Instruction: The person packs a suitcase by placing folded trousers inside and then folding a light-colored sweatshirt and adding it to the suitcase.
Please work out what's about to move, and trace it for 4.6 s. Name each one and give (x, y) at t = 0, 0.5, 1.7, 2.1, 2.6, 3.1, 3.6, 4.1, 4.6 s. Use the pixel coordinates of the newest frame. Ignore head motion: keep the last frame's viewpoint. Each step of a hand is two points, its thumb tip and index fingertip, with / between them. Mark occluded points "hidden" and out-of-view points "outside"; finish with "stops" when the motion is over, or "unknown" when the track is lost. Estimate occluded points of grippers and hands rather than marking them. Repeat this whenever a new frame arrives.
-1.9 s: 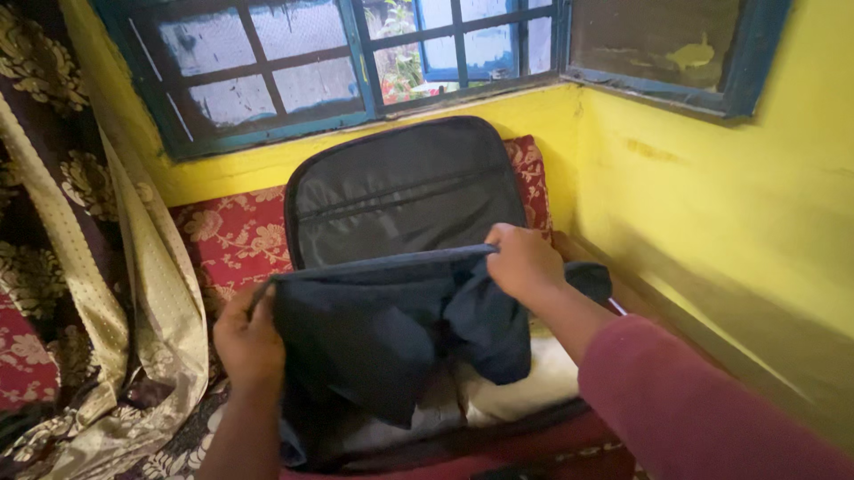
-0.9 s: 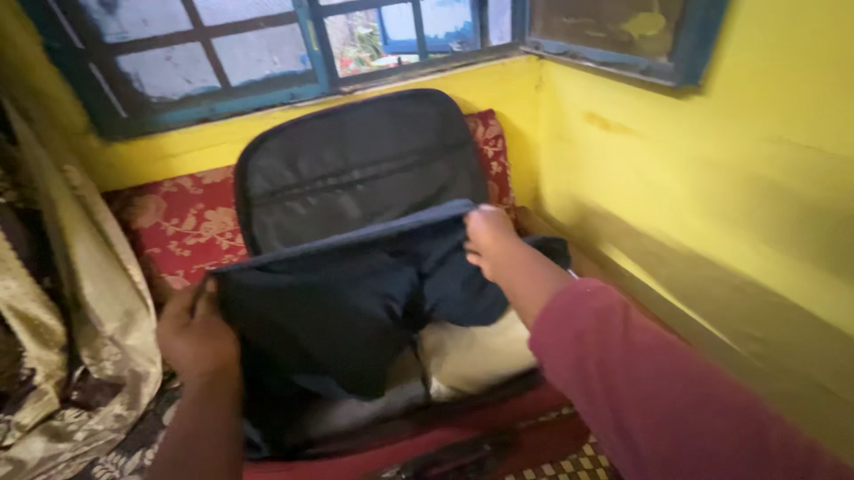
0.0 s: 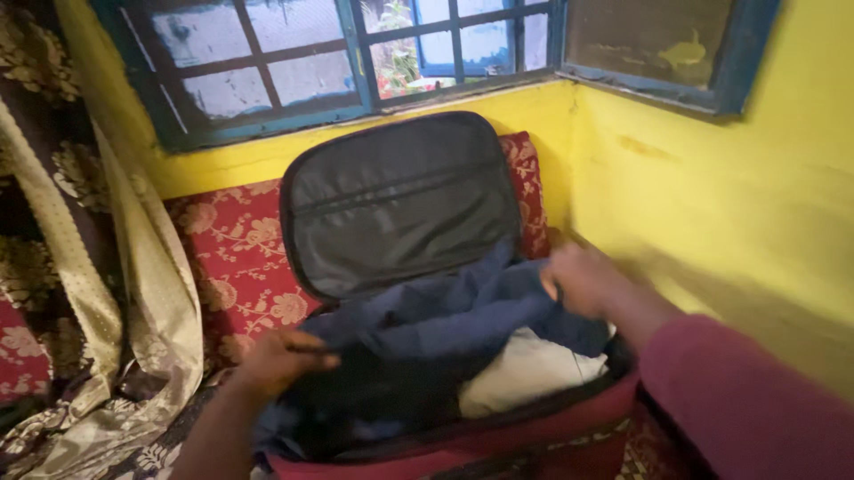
dark navy trousers: (407, 347) (417, 350) (433, 363) (430, 357) (437, 361) (434, 358) (426, 354) (428, 357) (444, 350)
left hand: (327, 356)/(322, 347) (323, 335)/(285, 334) (328, 336)/(343, 332) (313, 350)/(321, 348) (395, 378)/(390, 339) (374, 366)/(371, 332) (320, 303)/(327, 309) (332, 310)/(341, 304) (456, 388)/(427, 304)
right hand: (566, 291)/(555, 291) (499, 298)/(497, 287) (478, 300)/(478, 290) (472, 292)/(473, 272) (489, 331)/(476, 324) (478, 263)/(480, 254) (471, 288)/(474, 276) (455, 319)/(459, 300) (472, 287)/(460, 270)

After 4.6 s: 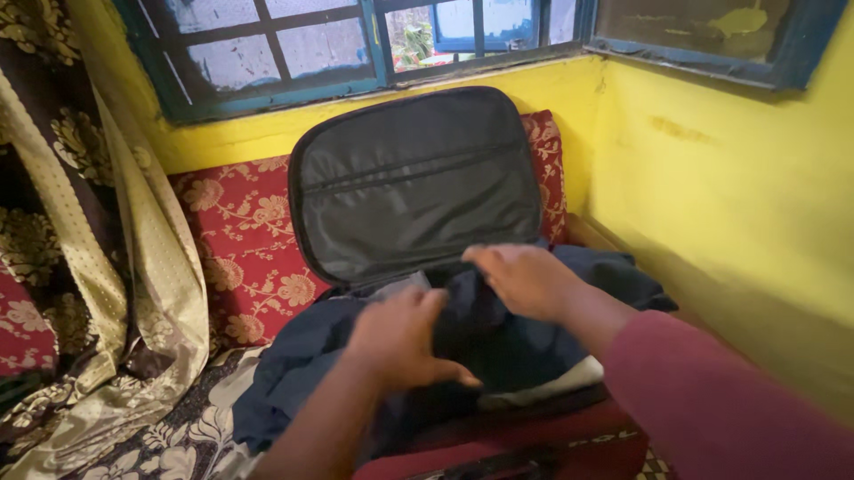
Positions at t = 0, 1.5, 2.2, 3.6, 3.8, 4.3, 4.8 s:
dark navy trousers: (460, 340) (414, 309) (409, 351) (388, 326) (390, 336) (367, 338) (425, 305)
left hand: (474, 381)/(443, 291) (300, 275)/(302, 274) (292, 333)/(284, 315) (260, 324)/(263, 320) (294, 320)/(274, 309) (473, 327)/(463, 299) (383, 258)/(384, 260)
right hand: (491, 274)/(478, 256) (447, 250)/(430, 242) (458, 291)/(449, 287) (539, 291)/(525, 279) (527, 329)/(532, 310) (550, 319)/(531, 303) (535, 259)/(528, 255)

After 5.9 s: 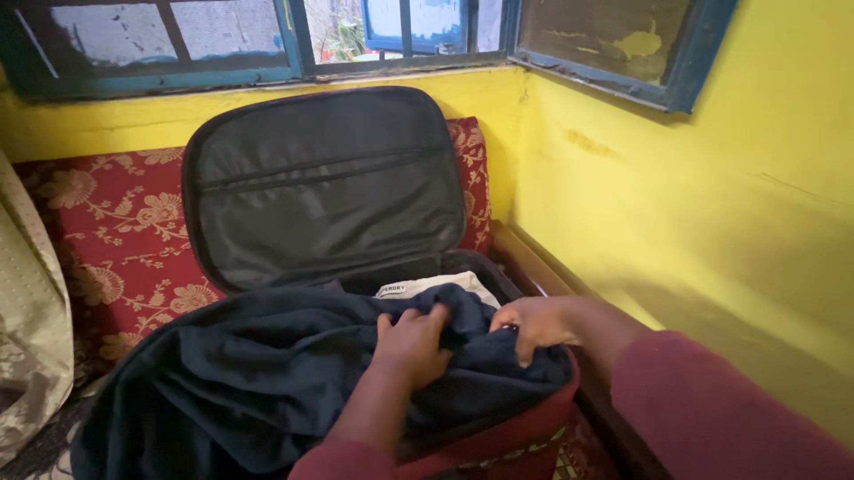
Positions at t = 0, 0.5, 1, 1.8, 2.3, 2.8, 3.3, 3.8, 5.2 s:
dark navy trousers: (314, 367) (315, 374) (315, 366) (397, 344) (412, 330) (430, 323) (451, 352) (429, 313) (451, 367)
left hand: (450, 358)/(448, 331) (457, 350)/(451, 341) (454, 322)/(429, 335) (450, 244)/(443, 238) (451, 297)/(420, 291) (449, 321)/(427, 275) (423, 377)/(401, 355) (345, 301)/(346, 260) (505, 280)/(489, 213)
right hand: (523, 366)/(492, 346) (507, 300)/(503, 298) (502, 291)/(491, 270) (502, 277)/(487, 240) (527, 212)/(515, 206) (610, 159)/(596, 142) (717, 170)/(716, 147) (755, 254)/(759, 239) (633, 220)/(628, 185)

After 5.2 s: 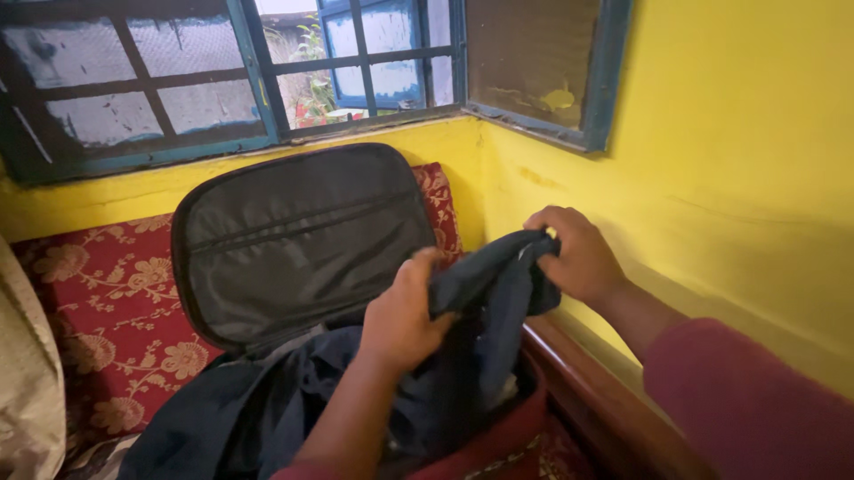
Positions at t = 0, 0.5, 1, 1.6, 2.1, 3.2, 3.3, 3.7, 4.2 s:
dark navy trousers: (407, 387) (445, 345) (488, 343) (435, 316) (429, 331) (361, 368) (404, 338) (401, 342) (401, 345)
left hand: (447, 311)/(428, 258) (430, 315)/(435, 309) (505, 399)/(471, 373) (349, 300)/(349, 301) (340, 300)/(333, 328) (454, 364)/(441, 336) (441, 384)/(410, 357) (305, 373)/(305, 334) (210, 404)/(232, 367)
right hand: (542, 253)/(532, 227) (612, 216)/(616, 198) (600, 228)/(608, 214) (592, 249)/(592, 234) (582, 230)/(577, 228) (544, 269)/(527, 247) (552, 258)/(536, 239) (575, 242)/(562, 223) (574, 238)/(565, 217)

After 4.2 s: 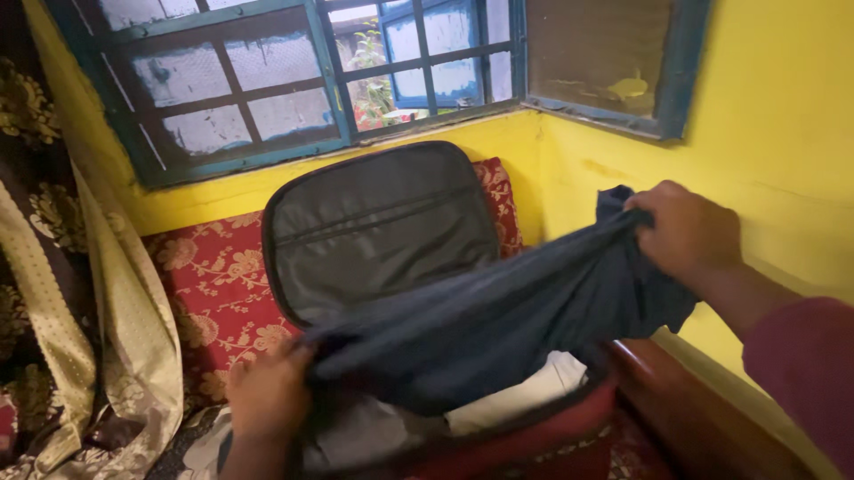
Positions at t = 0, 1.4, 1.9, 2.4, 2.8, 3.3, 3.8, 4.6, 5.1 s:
dark navy trousers: (460, 333) (465, 378) (484, 360) (515, 345) (576, 345) (534, 361) (492, 364) (596, 304) (575, 330)
left hand: (294, 376)/(311, 347) (249, 456)/(255, 422) (338, 410)/(333, 364) (417, 390)/(405, 331) (550, 344)/(509, 265) (529, 281)/(541, 257) (625, 312)/(603, 246) (558, 382)/(540, 302) (498, 381)/(490, 357)
right hand: (638, 232)/(628, 211) (711, 324)/(688, 263) (723, 256)/(722, 252) (746, 265)/(745, 252) (651, 244)/(643, 231) (556, 243)/(573, 218) (577, 226)/(566, 229) (755, 144)/(739, 139) (773, 123)/(767, 120)

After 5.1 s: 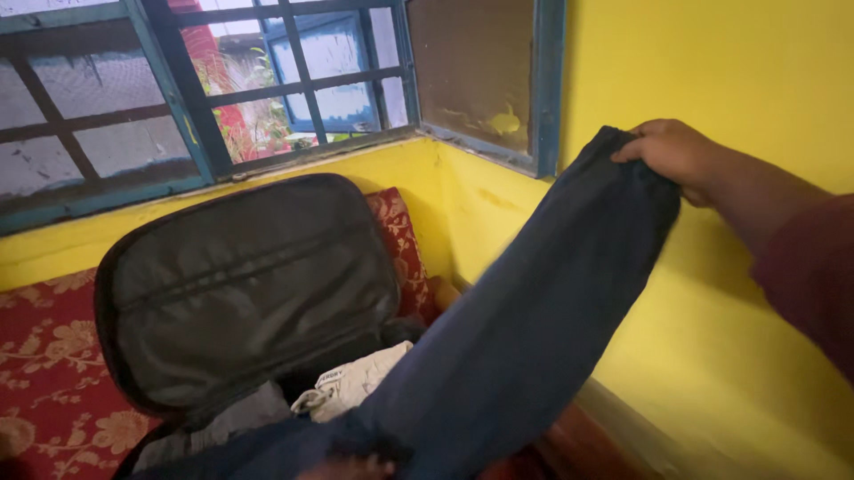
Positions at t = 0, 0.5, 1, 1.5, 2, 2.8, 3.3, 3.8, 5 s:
dark navy trousers: (460, 387) (461, 382) (456, 419) (374, 451) outside outside outside outside (333, 446)
left hand: (387, 454)/(380, 425) (456, 434)/(440, 396) (413, 371)/(416, 382) (83, 473)/(133, 459) outside outside outside outside/(30, 369) (203, 253)/(226, 207)
right hand: (617, 160)/(614, 156) (612, 130)/(620, 135) (562, 108)/(564, 119) (285, 258)/(289, 262) (42, 442)/(121, 367) outside outside outside/(29, 382) (248, 224)/(261, 238)

